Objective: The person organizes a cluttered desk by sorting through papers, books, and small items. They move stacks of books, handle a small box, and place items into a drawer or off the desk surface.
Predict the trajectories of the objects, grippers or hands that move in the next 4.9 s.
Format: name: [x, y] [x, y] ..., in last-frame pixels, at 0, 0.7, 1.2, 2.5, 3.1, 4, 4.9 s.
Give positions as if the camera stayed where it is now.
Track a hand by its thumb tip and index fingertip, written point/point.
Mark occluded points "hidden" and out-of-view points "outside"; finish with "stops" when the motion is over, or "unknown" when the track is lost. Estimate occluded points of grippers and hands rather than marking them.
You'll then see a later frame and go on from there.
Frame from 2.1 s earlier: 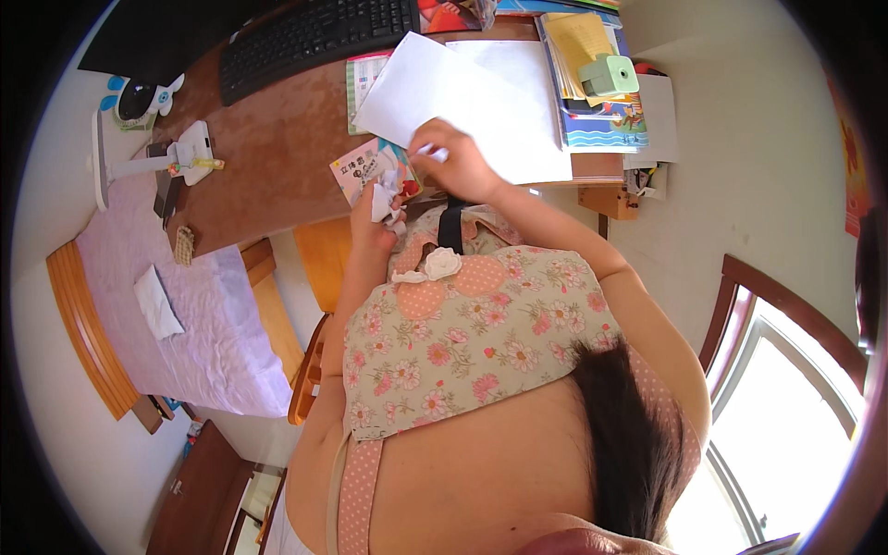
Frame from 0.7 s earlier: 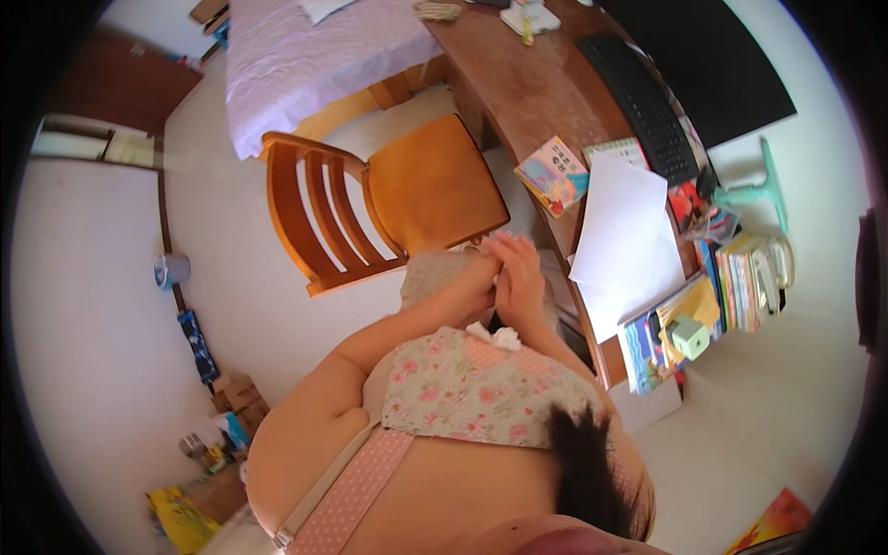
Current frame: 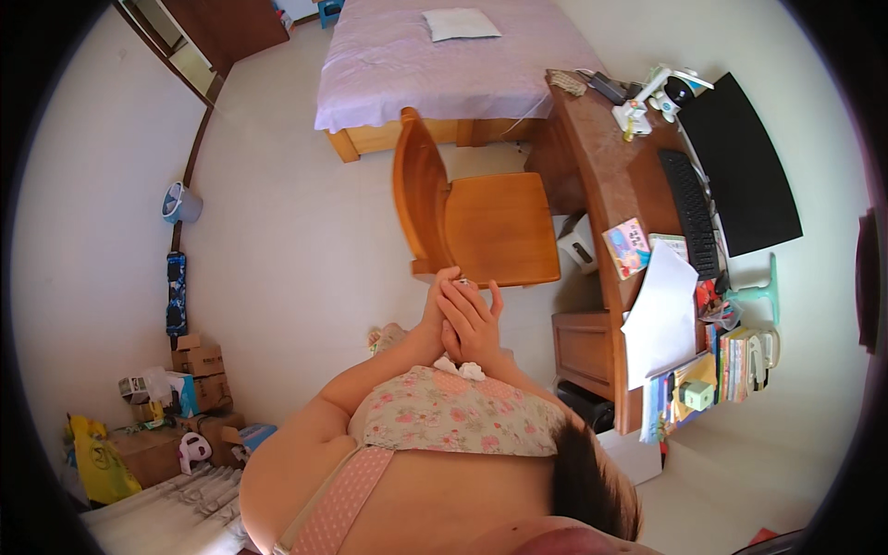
crumpled white paper scraps: [463, 284] hidden hidden [363, 26] [393, 22] [355, 33] [232, 105]
left hand: [462, 280]/[478, 282] [270, 248]/[278, 246] [248, 150]/[255, 146] [370, 23]/[366, 22] [394, 25]/[399, 21] [354, 39]/[361, 39] [227, 115]/[235, 100]
right hand: [451, 319]/[446, 295] [252, 273]/[241, 257] [233, 170]/[231, 164] [475, 93]/[478, 100] [504, 79]/[511, 78] [360, 24]/[355, 20] [234, 100]/[225, 99]

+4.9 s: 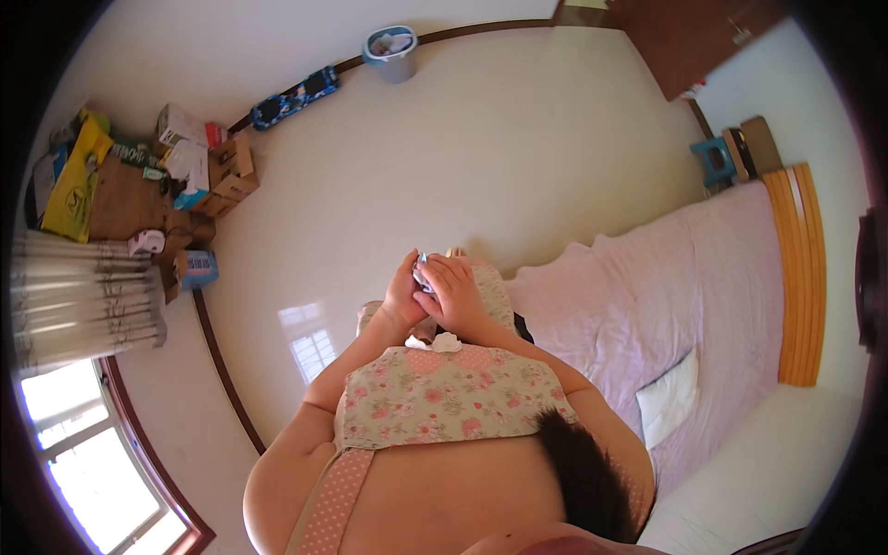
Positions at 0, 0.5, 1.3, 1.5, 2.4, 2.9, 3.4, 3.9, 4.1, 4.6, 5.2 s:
crumpled white paper scraps: [422, 275] [464, 125] [429, 22] [407, 5] hidden hidden hidden hidden hidden hidden hidden
wooden chair: [389, 496] [389, 496] [389, 496] [389, 496] [389, 496] [389, 496] [389, 496] [389, 496] [389, 496] [385, 490] [387, 456]
left hand: [417, 250]/[446, 255] [453, 122]/[481, 123] [363, 39]/[372, 37] [338, 43]/[344, 40] [382, 98]/[381, 94] [429, 216]/[423, 212] [422, 335]/[415, 333] [416, 455]/[405, 449] [422, 492]/[411, 476] [411, 514]/[412, 503] [409, 456]/[425, 451]
right hand: [422, 292]/[423, 266] [461, 119]/[464, 115] [434, 12]/[434, 18] outside [375, 63]/[377, 64] [356, 177]/[358, 172] [326, 288]/[334, 281] [329, 470]/[339, 465] [328, 483]/[340, 479] [318, 516]/[325, 508] [318, 463]/[318, 459]

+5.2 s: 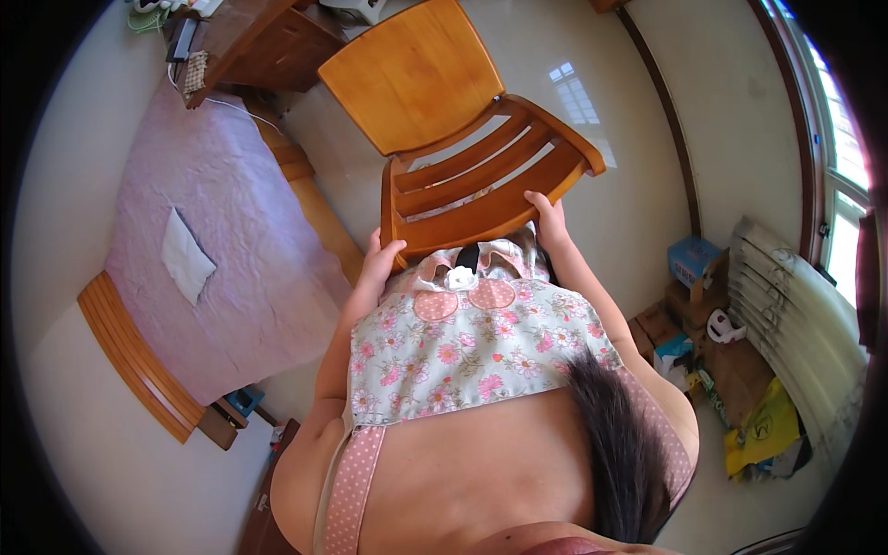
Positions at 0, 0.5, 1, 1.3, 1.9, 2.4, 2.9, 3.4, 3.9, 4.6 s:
wooden chair: [447, 139] [444, 163] [454, 171] [453, 168] [446, 135] [443, 96] [426, 80] [427, 90] stops
left hand: [400, 240]/[388, 225] [413, 258]/[406, 246] [429, 275]/[420, 260] [437, 285]/[428, 269] [422, 239]/[412, 230] [399, 181]/[388, 178] [370, 155]/[349, 138] [435, 305]/[436, 290] [431, 449]/[430, 439] [464, 497]/[458, 493]
right hand: [529, 193]/[535, 175] [487, 108]/[488, 108] [494, 116]/[504, 113] [505, 118]/[508, 119] [425, 112]/[424, 114] [453, 159]/[456, 157] [434, 129]/[439, 129] [427, 201]/[422, 199] [432, 448]/[429, 450] [461, 499]/[460, 500]

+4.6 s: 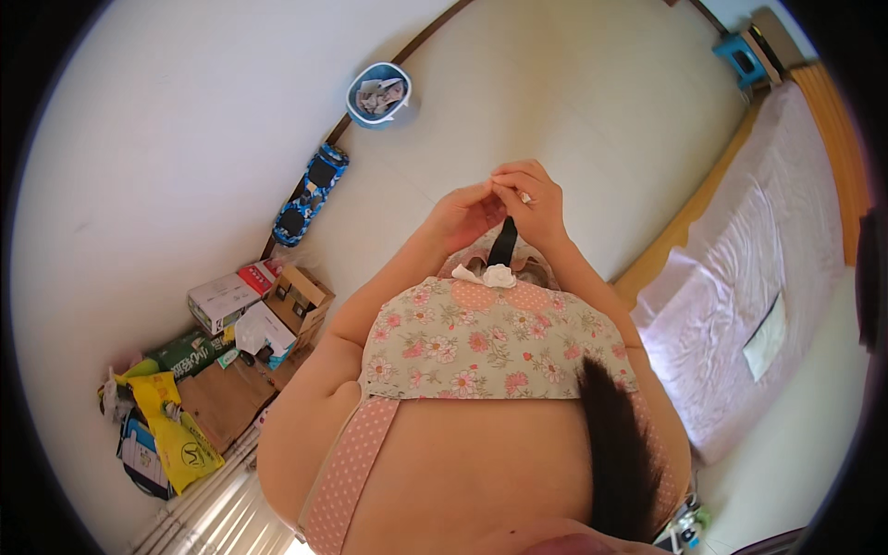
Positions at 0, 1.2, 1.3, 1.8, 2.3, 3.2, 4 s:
left hand: [485, 179]/[504, 180] [333, 77]/[338, 75] [341, 68]/[346, 68] [548, 145]/[548, 151] [608, 321]/[608, 319] [674, 455]/[675, 453] [689, 499]/[691, 499]
right hand: [500, 186]/[499, 181] [510, 138]/[510, 141] [508, 138]/[509, 140] [545, 248]/[543, 246] [558, 389]/[556, 384] [645, 484]/[644, 480] [672, 506]/[670, 507]

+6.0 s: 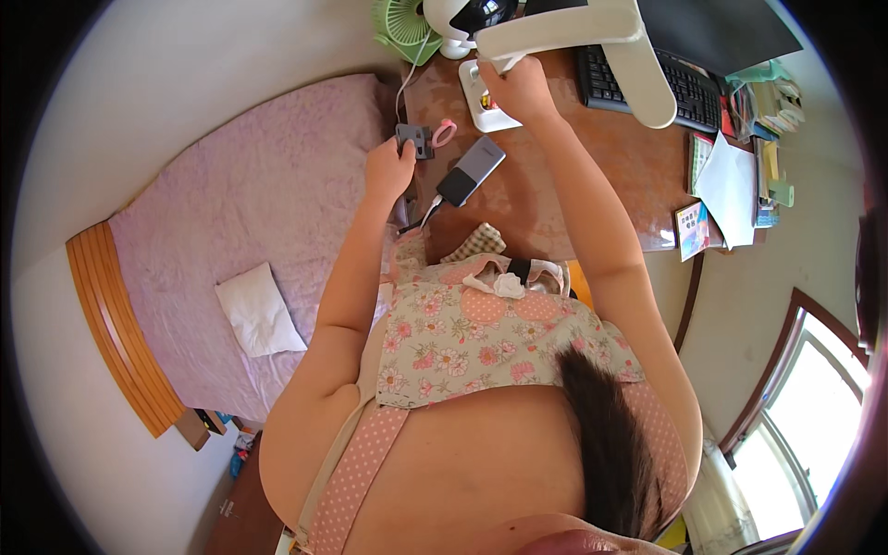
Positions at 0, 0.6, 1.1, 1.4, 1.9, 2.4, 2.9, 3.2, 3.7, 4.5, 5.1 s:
white desk lamp: [493, 67] [456, 63] [454, 66] stops
gray phone stand: [412, 140] [407, 146] [415, 142] [412, 142] [410, 154] [402, 158] [400, 160] [404, 159] [406, 161] [415, 148] [439, 140]
small pink ring: [444, 133] [444, 133] [444, 133] [444, 133] [458, 106] [473, 78] [463, 70] [468, 67] [472, 55] hidden hidden
left hand: [409, 143]/[405, 150] [406, 149]/[407, 158] [412, 142]/[408, 144] [408, 141]/[405, 146] [407, 154]/[404, 159] [396, 159]/[392, 168] [395, 161]/[392, 167] [398, 160]/[395, 168] [400, 161]/[397, 168] [411, 148]/[406, 154] [439, 137]/[427, 146]
right hand: [481, 65]/[493, 70] [438, 55]/[452, 65] [438, 77]/[451, 60] [453, 135]/[451, 124] [436, 146]/[434, 140] [477, 76]/[485, 77] [453, 76]/[455, 69] [483, 79]/[487, 67] [478, 69]/[473, 60] [523, 118]/[520, 111] [534, 204]/[530, 199]

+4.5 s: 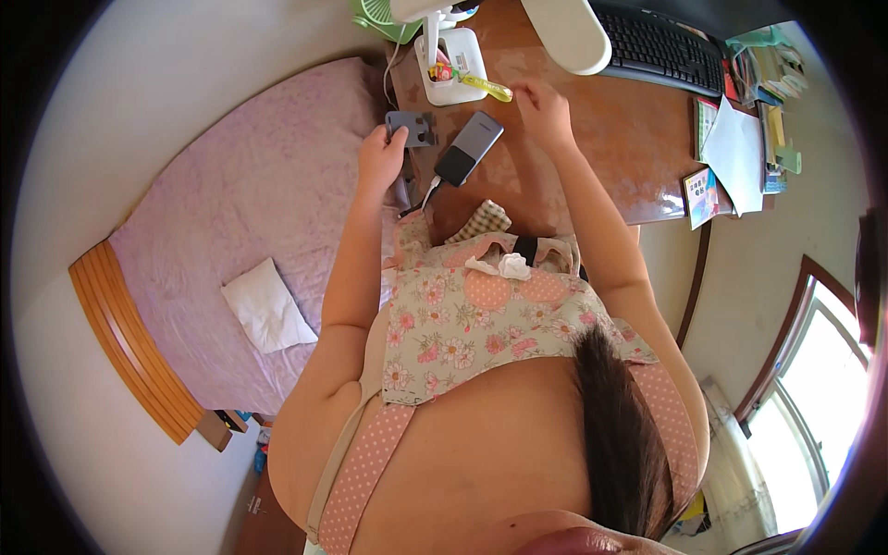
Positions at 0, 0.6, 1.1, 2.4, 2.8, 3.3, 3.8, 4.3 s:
gray phone stand: [408, 129] [432, 118] [438, 124] [446, 123] [446, 123] [446, 123] [446, 123] hidden
gray and black power bank: [469, 148] [469, 148] [469, 148] [438, 179] [458, 169] [471, 159] [498, 181] [519, 222]
left hand: [404, 129]/[399, 136] [432, 115]/[420, 126] [440, 133]/[425, 130] [422, 197]/[406, 178] [442, 188]/[423, 163] [454, 178]/[437, 150] [472, 193]/[472, 168] [542, 331]/[551, 323]
right hand: [520, 89]/[515, 82] [537, 178]/[532, 172] [522, 183]/[517, 176] [463, 181]/[463, 176] [497, 170]/[498, 164] [565, 233]/[562, 230] [527, 256]/[530, 255] [550, 320]/[554, 320]

